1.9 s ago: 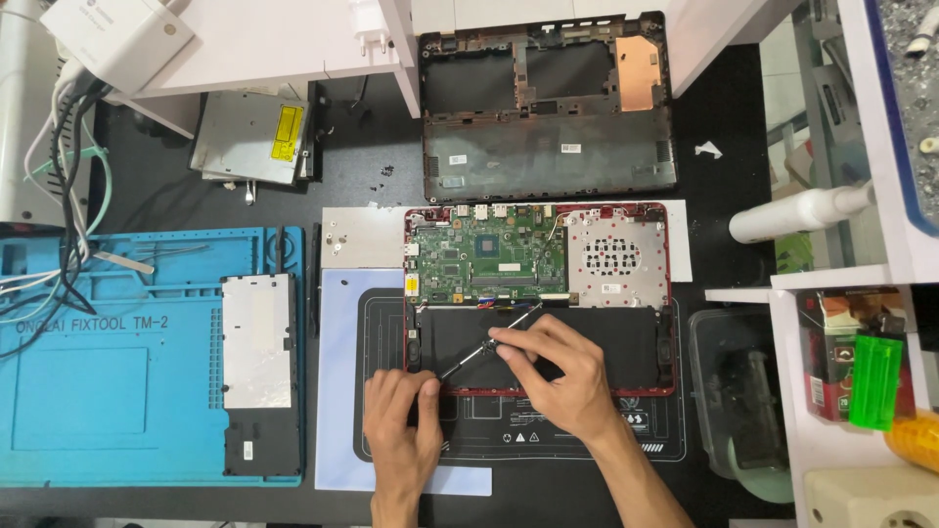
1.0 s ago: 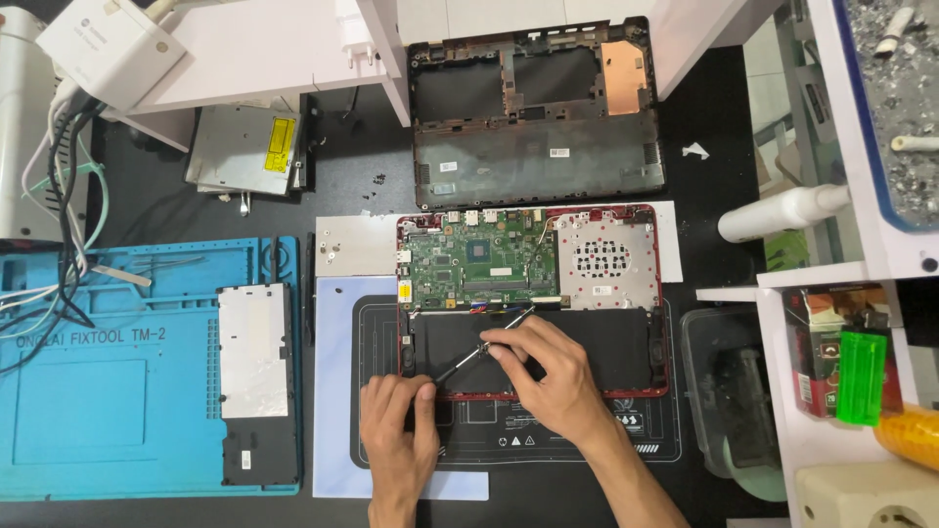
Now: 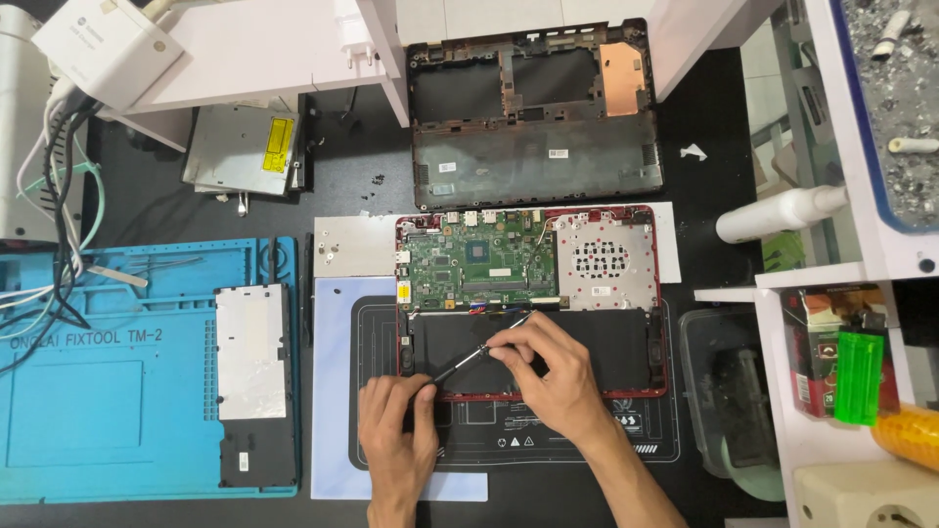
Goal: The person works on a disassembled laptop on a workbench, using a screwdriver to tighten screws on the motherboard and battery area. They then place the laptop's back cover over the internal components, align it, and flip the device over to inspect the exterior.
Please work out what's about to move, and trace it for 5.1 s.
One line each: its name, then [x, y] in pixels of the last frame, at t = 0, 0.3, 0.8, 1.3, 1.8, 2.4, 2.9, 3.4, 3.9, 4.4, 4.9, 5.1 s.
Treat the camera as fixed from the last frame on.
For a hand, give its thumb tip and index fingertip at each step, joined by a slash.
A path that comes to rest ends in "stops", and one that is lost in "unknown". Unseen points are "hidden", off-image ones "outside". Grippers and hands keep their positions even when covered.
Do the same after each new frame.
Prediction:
black-handled screwdriver: [459, 365] [446, 360] [456, 372] [455, 371] [390, 360] [305, 272] [340, 244] [363, 234] [358, 230] [373, 233] [389, 236] hidden
left hand: [430, 384]/[426, 383] [414, 384]/[416, 384] [421, 388]/[419, 390] [419, 390]/[418, 385] [356, 385]/[340, 374] [283, 261]/[269, 271] [331, 229]/[314, 235] [362, 225]/[348, 220] [355, 241]/[334, 226] [348, 262]/[363, 226] [349, 255]/[349, 234] [344, 264]/[353, 234]
right hand: [497, 350]/[494, 341] [528, 329]/[528, 331] [539, 324]/[539, 318] [533, 330]/[535, 320] [511, 350]/[557, 270] [527, 328]/[531, 291] [525, 327]/[527, 296] stops

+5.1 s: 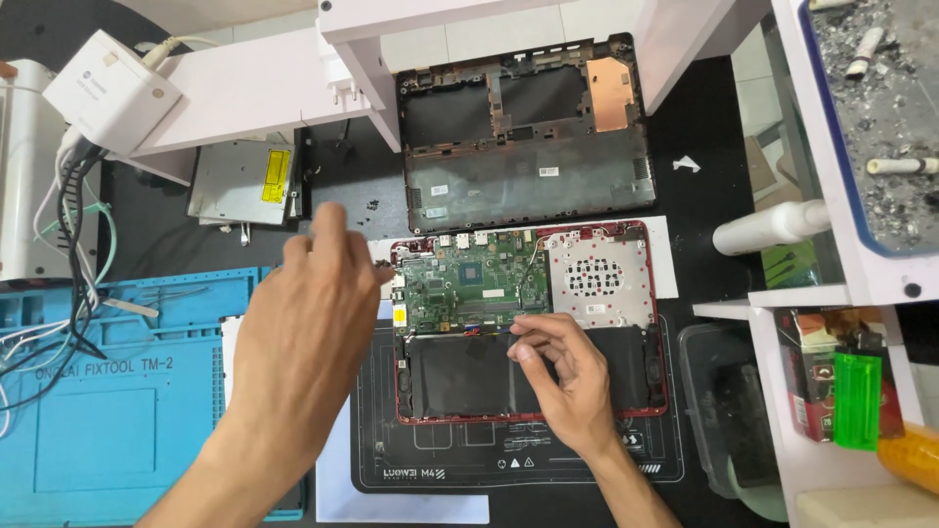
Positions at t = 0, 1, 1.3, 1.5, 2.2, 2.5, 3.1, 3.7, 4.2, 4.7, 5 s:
black-handled screwdriver: hidden hidden hidden [357, 273] [349, 325] [351, 321] [343, 329] stops
left hand: [332, 298]/[339, 268] [346, 291]/[356, 262] [340, 292]/[353, 263] [318, 301]/[333, 271] [342, 365]/[333, 377] [353, 359]/[345, 377] [340, 373]/[320, 376] [301, 400]/[246, 388] [383, 249]/[363, 220] [411, 192]/[403, 170] [412, 192]/[404, 172]
right hand: [520, 350]/[518, 323] [520, 350]/[518, 323] [519, 350]/[517, 324] [519, 350]/[517, 324] [519, 351]/[514, 329] [529, 348]/[523, 325] [555, 332]/[553, 302] [545, 337]/[542, 306] [644, 199]/[660, 169] [666, 175]/[681, 145] [675, 154]/[683, 124]

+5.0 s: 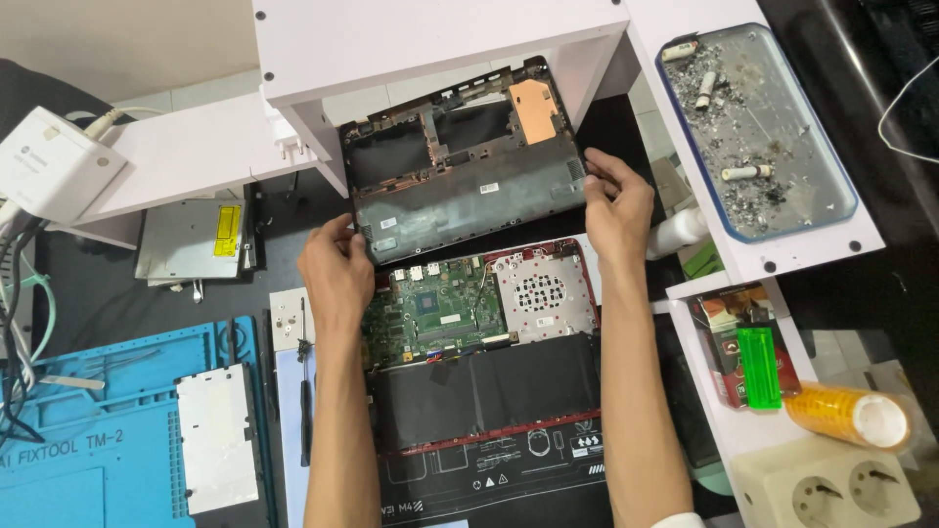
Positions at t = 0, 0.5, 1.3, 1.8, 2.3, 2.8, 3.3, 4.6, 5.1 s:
black laptop back cover: [459, 161] [474, 177] [437, 335] [480, 392] [456, 348] [478, 346] stops
left hand: [355, 236]/[347, 219] [347, 262]/[343, 241] [295, 412]/[276, 397] [301, 387]/[285, 358] [325, 345]/[306, 308] [351, 324]/[340, 295] [360, 333]/[346, 308] [368, 348]/[343, 323] [369, 348]/[344, 322]
right hand: [587, 180]/[591, 154] [623, 201]/[617, 174] [602, 321]/[609, 306] [623, 322]/[606, 286] [576, 343]/[581, 286] [598, 342]/[591, 296] [598, 346]/[583, 310] [582, 356]/[574, 320] [578, 357]/[574, 318]

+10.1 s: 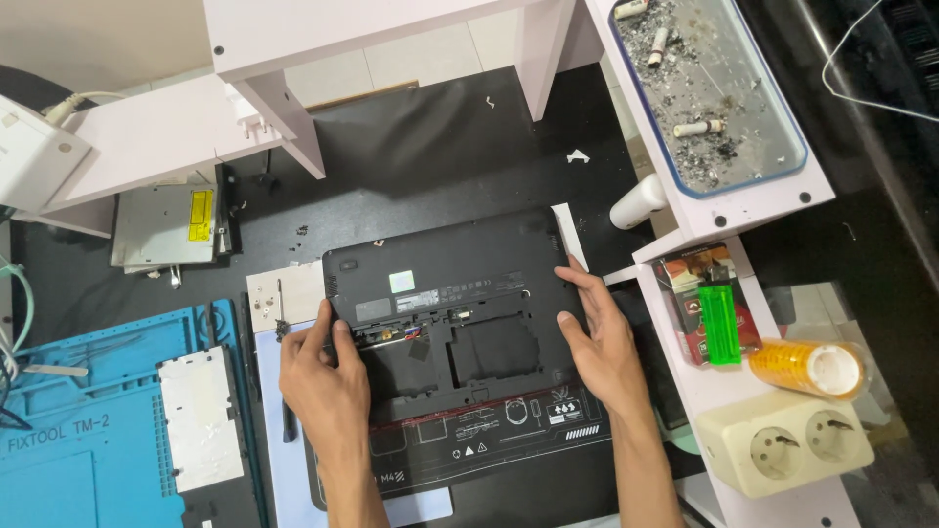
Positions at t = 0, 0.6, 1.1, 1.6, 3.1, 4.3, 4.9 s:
black laptop back cover: [452, 314] [457, 308] [448, 337] [458, 374] [481, 418] [410, 412] [448, 428]
red laptop with exposed motherboard: [461, 327] [464, 319] [451, 350] [450, 317] [469, 358] [464, 282] [458, 299]
left hand: [341, 325]/[323, 303] [339, 277]/[317, 277] [297, 321]/[300, 305] [295, 404]/[248, 355] [264, 524]/[265, 496] [181, 449]/[206, 438] [273, 389]/[290, 393]
right hand: [561, 319]/[556, 272] [546, 263]/[572, 217] [595, 225]/[577, 215] [638, 287]/[613, 259] [695, 317]/[631, 272] [534, 222]/[546, 189] [529, 241]/[539, 204]

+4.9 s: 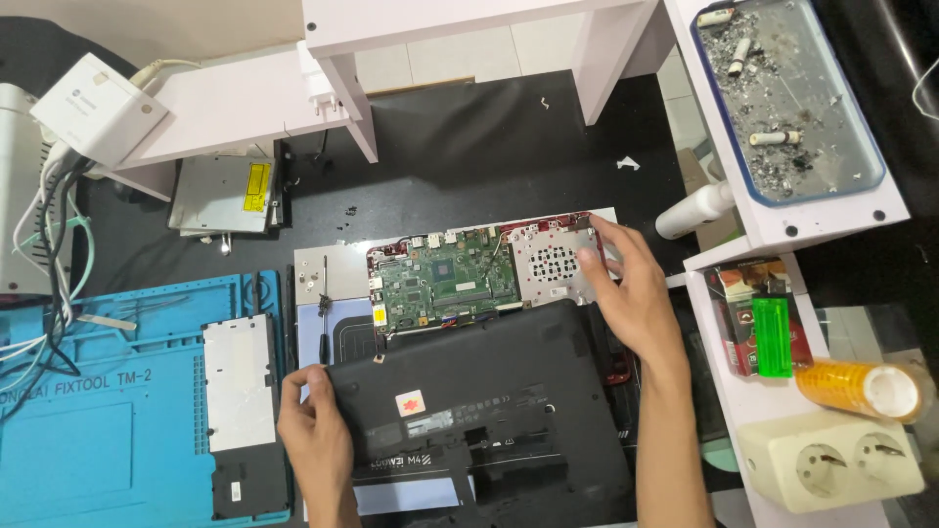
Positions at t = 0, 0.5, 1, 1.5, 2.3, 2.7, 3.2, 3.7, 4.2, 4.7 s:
black laptop back cover: [477, 428] [491, 395] stops
left hand: [315, 371]/[329, 377] [367, 327]/[354, 324] [376, 261]/[372, 244] [396, 241]/[399, 241] [382, 240]/[392, 237] [383, 249]/[384, 240] [380, 258]/[381, 247] [381, 258]/[380, 252] [382, 259]/[376, 254] [392, 261]/[373, 238]
right hand: [584, 250]/[594, 216] [456, 238]/[459, 206] [431, 232]/[433, 229] [435, 226]/[428, 227] [413, 254]/[400, 247] [409, 256]/[397, 251] stops

